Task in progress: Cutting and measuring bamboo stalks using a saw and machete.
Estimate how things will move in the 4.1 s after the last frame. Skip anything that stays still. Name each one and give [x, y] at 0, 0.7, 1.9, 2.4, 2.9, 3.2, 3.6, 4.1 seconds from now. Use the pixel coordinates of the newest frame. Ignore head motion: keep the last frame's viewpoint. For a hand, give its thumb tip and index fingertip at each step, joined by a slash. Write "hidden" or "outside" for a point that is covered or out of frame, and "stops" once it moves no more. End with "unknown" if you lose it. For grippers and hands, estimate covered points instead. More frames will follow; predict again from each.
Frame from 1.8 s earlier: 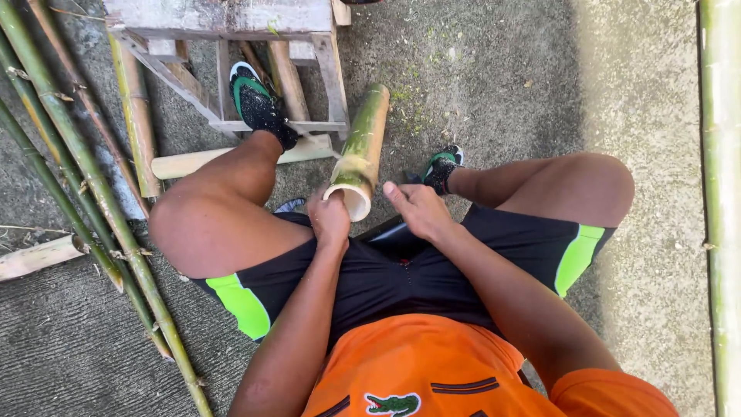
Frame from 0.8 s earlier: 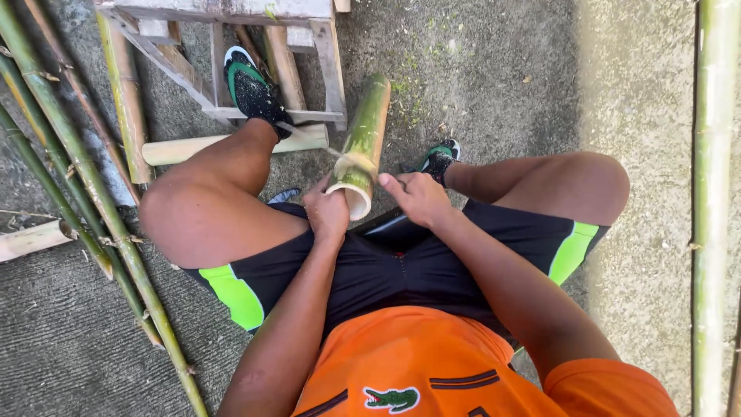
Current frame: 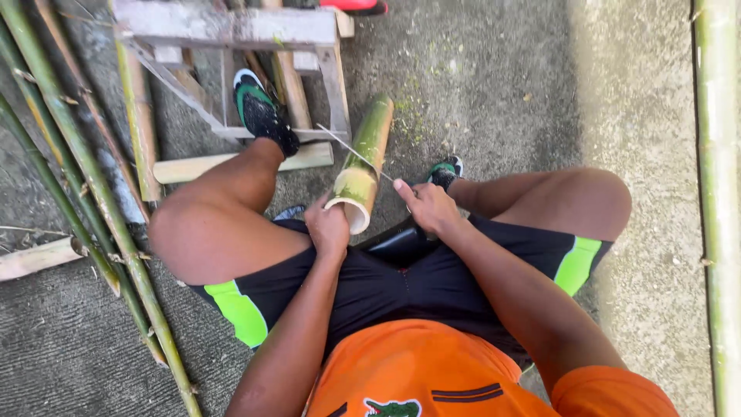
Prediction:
short hollow bamboo tube: [364, 161] [359, 152] [355, 150] [352, 146] [350, 140] [355, 148] stops
long-bladed machete: [367, 162] [368, 157] [364, 152] [344, 162] [363, 146] [323, 178] [339, 164] [364, 144]
left hand: [336, 193]/[336, 178] [329, 196]/[331, 192] [326, 191]/[329, 188] [326, 187]/[336, 187] [323, 184]/[334, 184] [326, 181]/[339, 181] [325, 186]/[331, 185] [330, 189]/[336, 186]
right hand: [391, 177]/[407, 196] [390, 178]/[407, 197] [387, 179]/[401, 195] [375, 185]/[389, 197] [382, 180]/[400, 196] [366, 188]/[388, 201] [382, 181]/[400, 199] [395, 173]/[413, 196]

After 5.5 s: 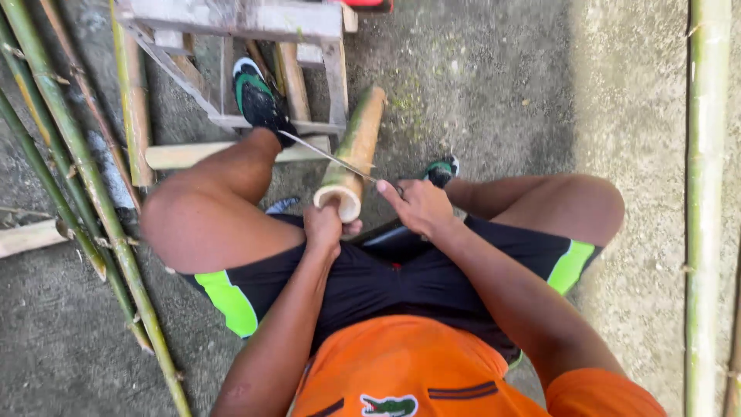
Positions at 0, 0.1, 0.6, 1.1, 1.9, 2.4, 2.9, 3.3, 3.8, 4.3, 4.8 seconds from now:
long-bladed machete: [345, 164] [332, 171] [339, 158] [358, 168] [359, 160] [378, 156] [338, 176] [352, 165] [362, 170] stops
right hand: [382, 181]/[400, 200] [378, 182]/[396, 197] [385, 178]/[400, 198] [387, 181]/[406, 201] [391, 182]/[411, 200] [400, 169]/[416, 187] [384, 189]/[398, 205] [380, 190]/[389, 194] [389, 178]/[405, 192] [393, 191]/[413, 204] [390, 184]/[408, 198]

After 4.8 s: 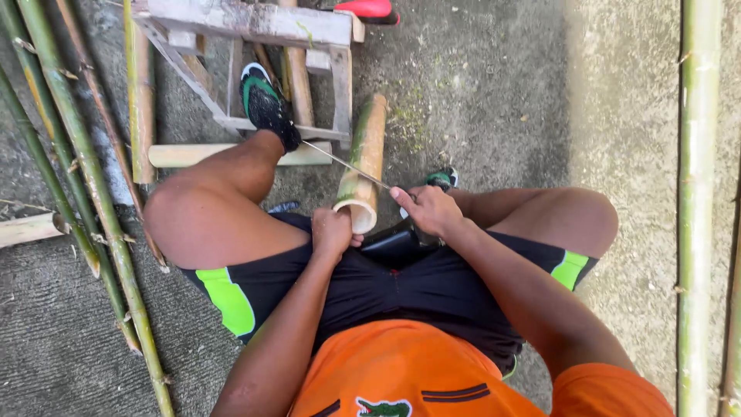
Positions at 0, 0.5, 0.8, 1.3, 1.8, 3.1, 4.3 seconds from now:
long-bladed machete: [359, 173] [379, 150] [374, 161] [389, 151] [344, 175] [349, 176] [353, 166]
right hand: [391, 186]/[409, 202] [405, 170]/[422, 189] [402, 185]/[420, 198] [409, 170]/[430, 190] [386, 193]/[398, 218] [383, 187]/[400, 203] [396, 177]/[416, 198]

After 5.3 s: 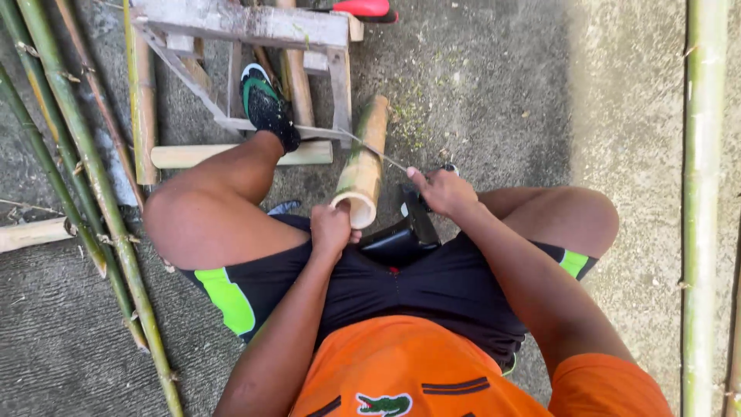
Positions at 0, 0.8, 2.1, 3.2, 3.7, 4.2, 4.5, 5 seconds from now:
long-bladed machete: [380, 156] [366, 170] [333, 180] [341, 181] [353, 181] [355, 186] [357, 166] [371, 166]
right hand: [406, 179]/[425, 197] [400, 190]/[411, 220] [369, 204]/[389, 214] [383, 199]/[399, 212] [387, 196]/[406, 211] [388, 207]/[400, 218] [387, 196]/[400, 212] [397, 185]/[408, 211]

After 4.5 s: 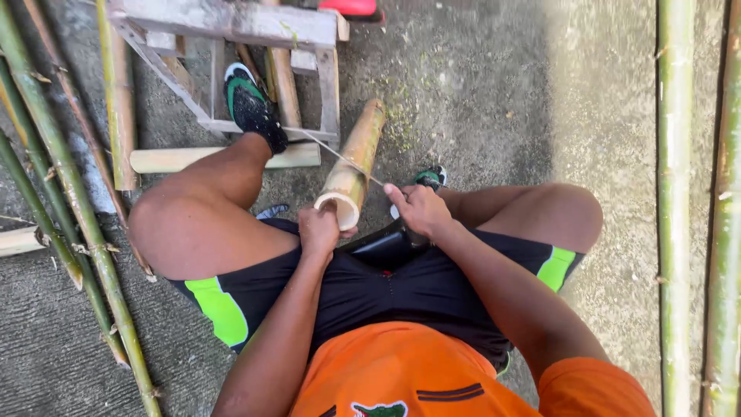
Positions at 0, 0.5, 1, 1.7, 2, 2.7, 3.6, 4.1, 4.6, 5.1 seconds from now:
short hollow bamboo tube: [353, 162] [353, 165] [351, 164] [351, 155] [353, 162] [355, 162] [355, 163] [356, 167] [373, 181] [360, 170]
long-bladed machete: [350, 163] [363, 163] [349, 178] [352, 156] [352, 172] [356, 177] [348, 174] [382, 161] [383, 153] [371, 149]
left hand: [333, 199]/[343, 201] [331, 198]/[343, 203] [329, 201]/[342, 204] [330, 199]/[341, 204] [330, 200]/[340, 203] [331, 200]/[344, 206] [333, 200]/[344, 203] [330, 207]/[319, 187] [352, 234]/[362, 196] [349, 210]/[342, 182]
right hand: [381, 194]/[393, 210] [391, 183]/[401, 208] [374, 200]/[386, 213] [389, 190]/[401, 209] [381, 193]/[394, 209] [382, 201]/[395, 214] [387, 192]/[401, 207] [407, 179]/[423, 197] [406, 172]/[420, 192] [401, 181]/[414, 190]

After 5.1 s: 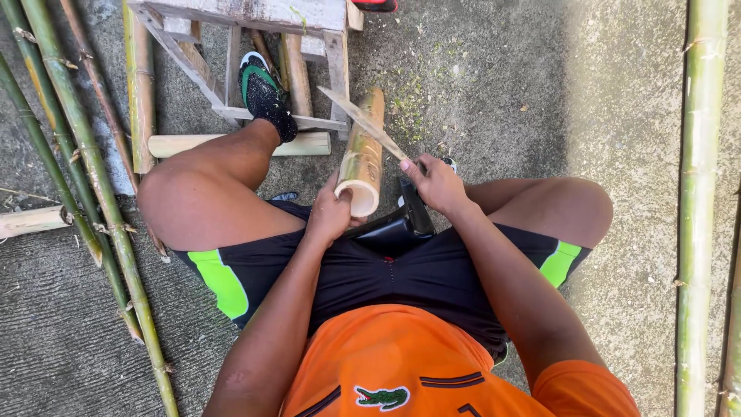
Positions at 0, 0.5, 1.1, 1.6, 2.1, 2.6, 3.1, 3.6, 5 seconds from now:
long-bladed machete: [375, 131] [348, 167] [356, 166] [336, 168] [331, 175] [348, 154] [359, 147] [345, 153] [332, 163]
left hand: [351, 191]/[346, 163] [339, 184]/[339, 170] [338, 185]/[337, 171] [336, 179]/[337, 171] [328, 186]/[334, 183] [328, 179]/[337, 178] [327, 176]/[336, 173] [323, 173]/[336, 174] [329, 180]/[340, 173]
right hand: [403, 163]/[418, 173] [384, 183]/[400, 208] [382, 185]/[394, 203] [382, 181]/[395, 198] [379, 180]/[395, 197] [373, 179]/[390, 199] [380, 167]/[392, 184] [375, 171]/[388, 190] [380, 180]/[390, 195]

